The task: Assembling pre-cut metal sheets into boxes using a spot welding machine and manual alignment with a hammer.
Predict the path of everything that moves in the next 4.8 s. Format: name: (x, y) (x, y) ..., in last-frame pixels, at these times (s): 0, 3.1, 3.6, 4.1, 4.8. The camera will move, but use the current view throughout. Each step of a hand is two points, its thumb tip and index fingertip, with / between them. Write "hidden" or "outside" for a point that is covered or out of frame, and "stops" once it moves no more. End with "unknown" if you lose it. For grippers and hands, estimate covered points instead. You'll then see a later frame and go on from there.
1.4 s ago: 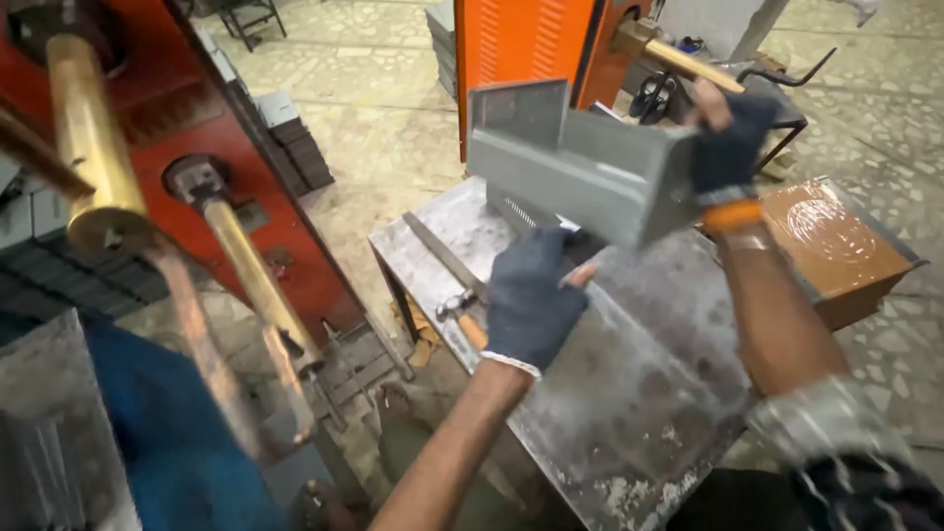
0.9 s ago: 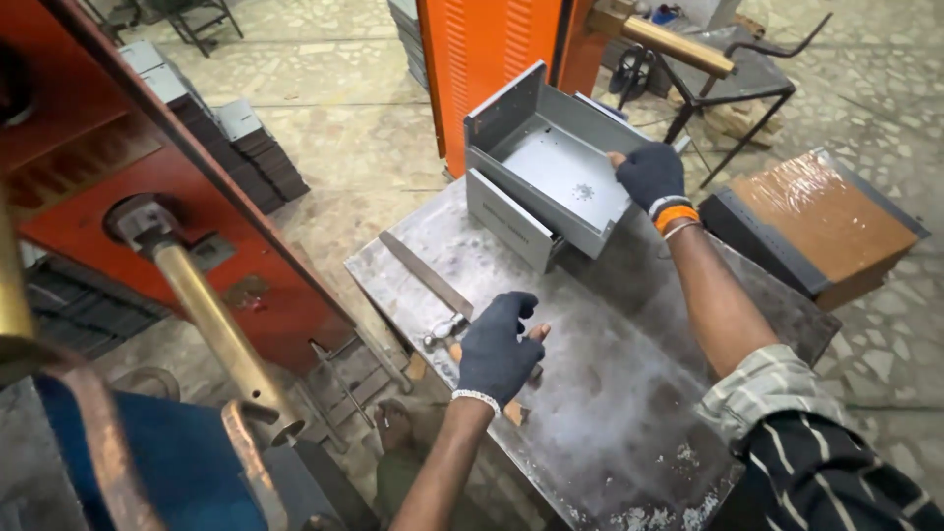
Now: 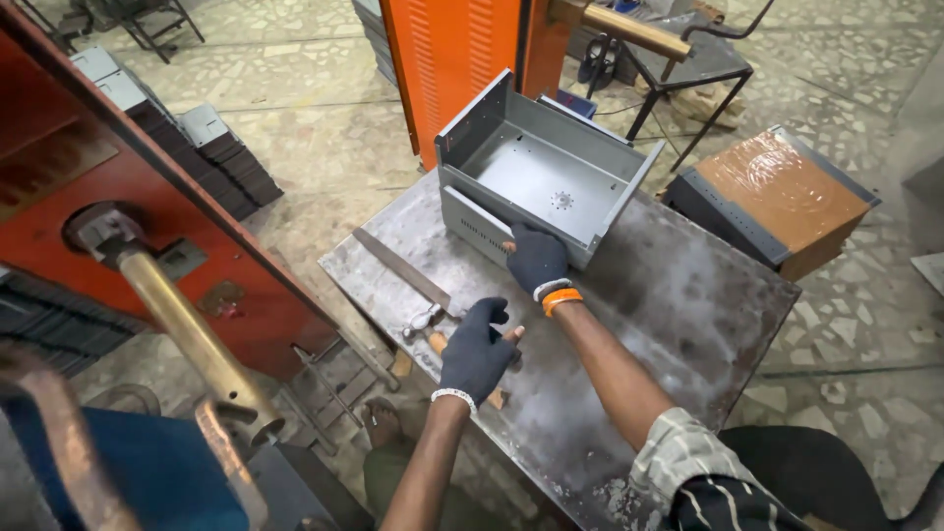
right hand: (506, 244)/(514, 238) (346, 474)/(355, 457) (319, 463)/(331, 446) (379, 503)/(377, 485) outside

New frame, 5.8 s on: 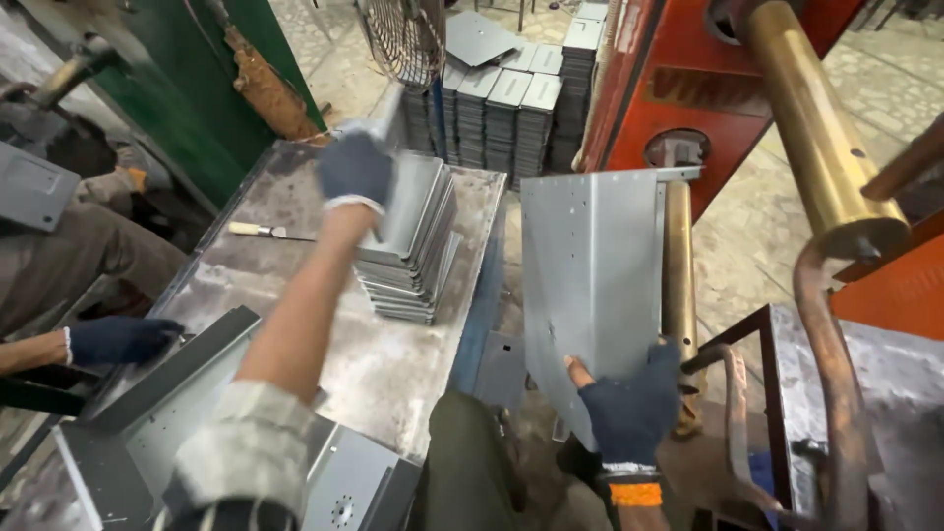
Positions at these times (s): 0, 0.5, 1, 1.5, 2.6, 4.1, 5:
bent grey sheet-metal box body: (597, 295) (592, 317) outside outside (827, 426) (825, 430) (827, 362)
small vented metal end panel: (381, 148) (371, 384) (509, 480) (579, 435) (582, 459) (675, 487) (692, 406)
left hand: (382, 161)/(377, 162) (351, 415)/(385, 363) (509, 453)/(551, 441) (594, 437)/(625, 446) (610, 468)/(636, 464) (660, 468)/(697, 477) (748, 495)/(666, 390)
right hand: (571, 362)/(650, 339) (590, 445)/(697, 406) outside outside outside outside (861, 499)/(827, 464)

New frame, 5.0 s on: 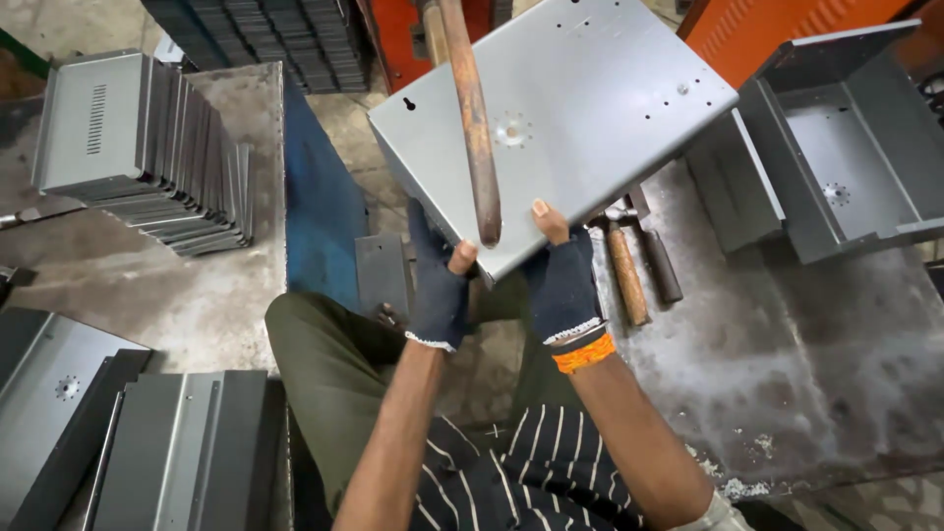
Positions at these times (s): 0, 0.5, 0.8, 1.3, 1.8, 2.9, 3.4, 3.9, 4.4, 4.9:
bent grey sheet-metal box body: (549, 125) (551, 120) (555, 121) (564, 120) (563, 146) (536, 133) (551, 128) (551, 120) (564, 117) (532, 115)
small vented metal end panel: (420, 199) (415, 192) (421, 185) (429, 191) hidden (527, 272) hidden hidden hidden hidden
left hand: (473, 252)/(418, 201) (499, 288)/(416, 187) (496, 282)/(416, 179) (505, 292)/(423, 183) (429, 255)/(398, 190) (428, 254)/(444, 219) (437, 254)/(449, 229) (446, 250)/(456, 221) (493, 274)/(465, 215) (436, 264)/(426, 216)
right hand: (543, 213)/(529, 201) (547, 209)/(531, 199) (549, 209)/(529, 195) (555, 224)/(540, 206) (580, 251)/(575, 231) (640, 189)/(622, 187) (651, 197)/(627, 195) (655, 175)/(616, 159) (664, 168)/(620, 151) (639, 183)/(608, 174)

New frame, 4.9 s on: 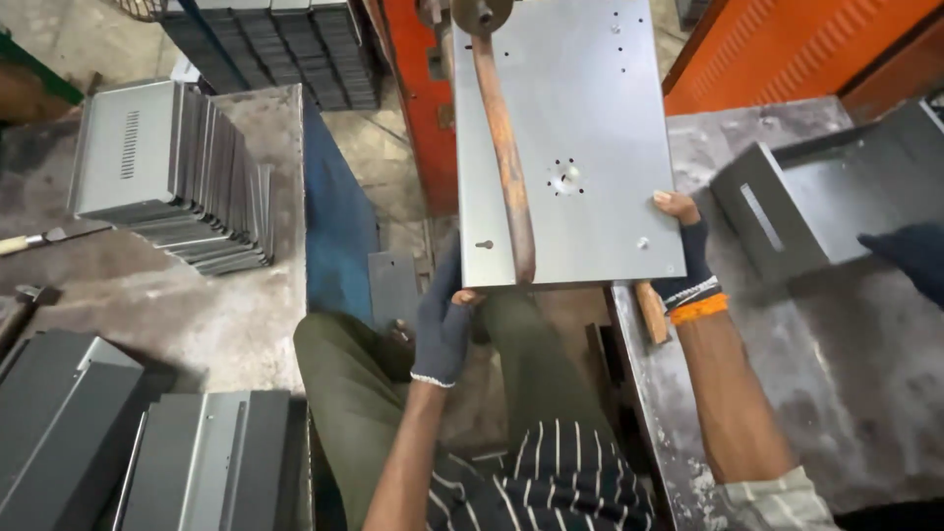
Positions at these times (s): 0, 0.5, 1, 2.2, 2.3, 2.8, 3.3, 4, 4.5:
bent grey sheet-metal box body: (565, 145) (522, 160) (490, 165) (588, 267) (598, 258) (662, 254) (656, 252) (633, 214) (641, 237)
small vented metal end panel: hidden hidden hidden (488, 275) (486, 286) (513, 302) (511, 305) (491, 266) (504, 298)
left hand: (470, 288)/(459, 240) (408, 294)/(420, 282) (365, 290)/(387, 299) (510, 254)/(474, 214) (508, 268)/(476, 219) (526, 320)/(501, 236) (527, 320)/(504, 245) (499, 266)/(485, 208) (432, 262)/(497, 233)
right hand: (668, 211)/(637, 202) (628, 238)/(616, 229) (571, 235)/(557, 229) (555, 205)/(572, 228) (553, 204)/(578, 223) (584, 220)/(613, 246) (580, 223)/(607, 247) (564, 193)/(587, 209) (565, 214)/(597, 231)

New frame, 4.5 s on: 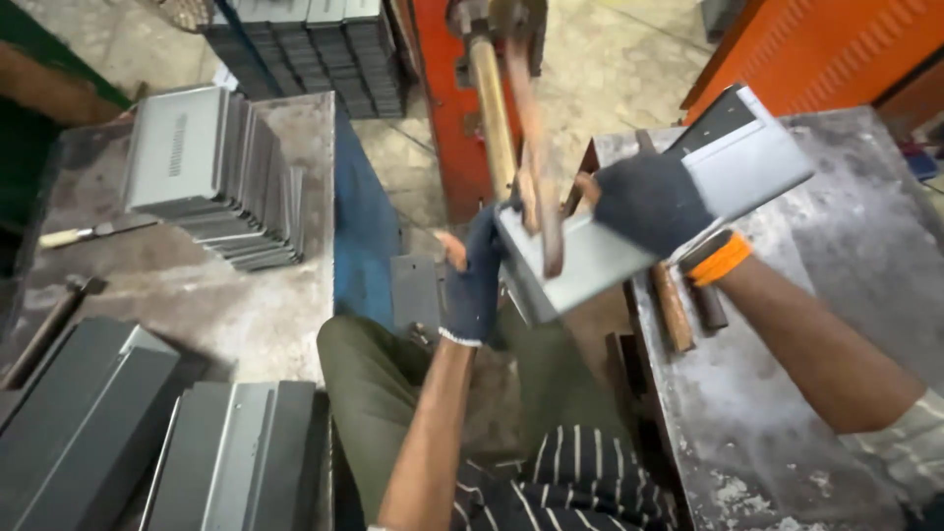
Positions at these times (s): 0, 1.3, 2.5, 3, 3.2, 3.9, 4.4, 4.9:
bent grey sheet-metal box body: (656, 204) (413, 219) (408, 202) (419, 215) (418, 194) (429, 188) (421, 212) (538, 364)
small vented metal end panel: (519, 265) (563, 245) (566, 241) (571, 248) (572, 234) (579, 230) (574, 247) (697, 375)
left hand: (449, 228)/(513, 203) (478, 181)/(454, 196) (477, 183)/(456, 194) (483, 186)/(458, 199) (488, 168)/(465, 177) (495, 171)/(477, 180) (494, 190)/(475, 194) (607, 310)/(572, 346)
right hand: (580, 182)/(613, 200) (557, 271)/(558, 200) (550, 273)/(565, 213) (557, 269)/(564, 218) (568, 234)/(569, 195) (579, 237)/(582, 198) (613, 227)/(573, 223) (708, 261)/(680, 310)

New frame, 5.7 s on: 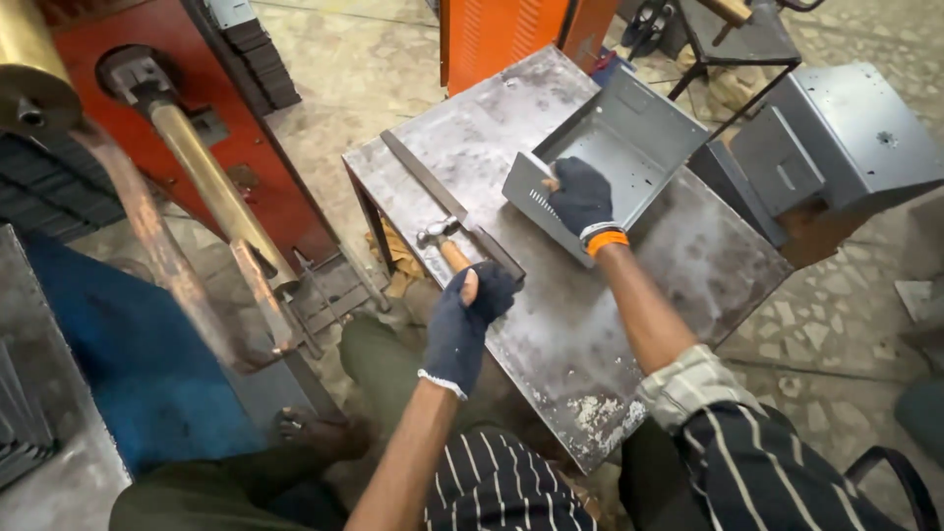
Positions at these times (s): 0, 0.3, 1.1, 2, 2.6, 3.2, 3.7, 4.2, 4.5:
long flat metal file: (451, 204) (451, 204) (452, 213) (288, 402) (270, 374) (362, 251) (440, 206) (410, 268) (410, 268)
left hand: (470, 275)/(492, 269) (434, 281)/(451, 278) (250, 341)/(268, 358) (187, 230)/(224, 210) (191, 215)/(229, 219) (174, 242)/(190, 229) (313, 331)/(326, 330) outside outside
right hand: (547, 180)/(553, 169) (491, 210)/(505, 181) (476, 237)/(489, 220) (357, 408)/(330, 411) (341, 388)/(327, 405) (413, 286)/(413, 272) (476, 243)/(475, 225) (231, 514)/(214, 505) outside

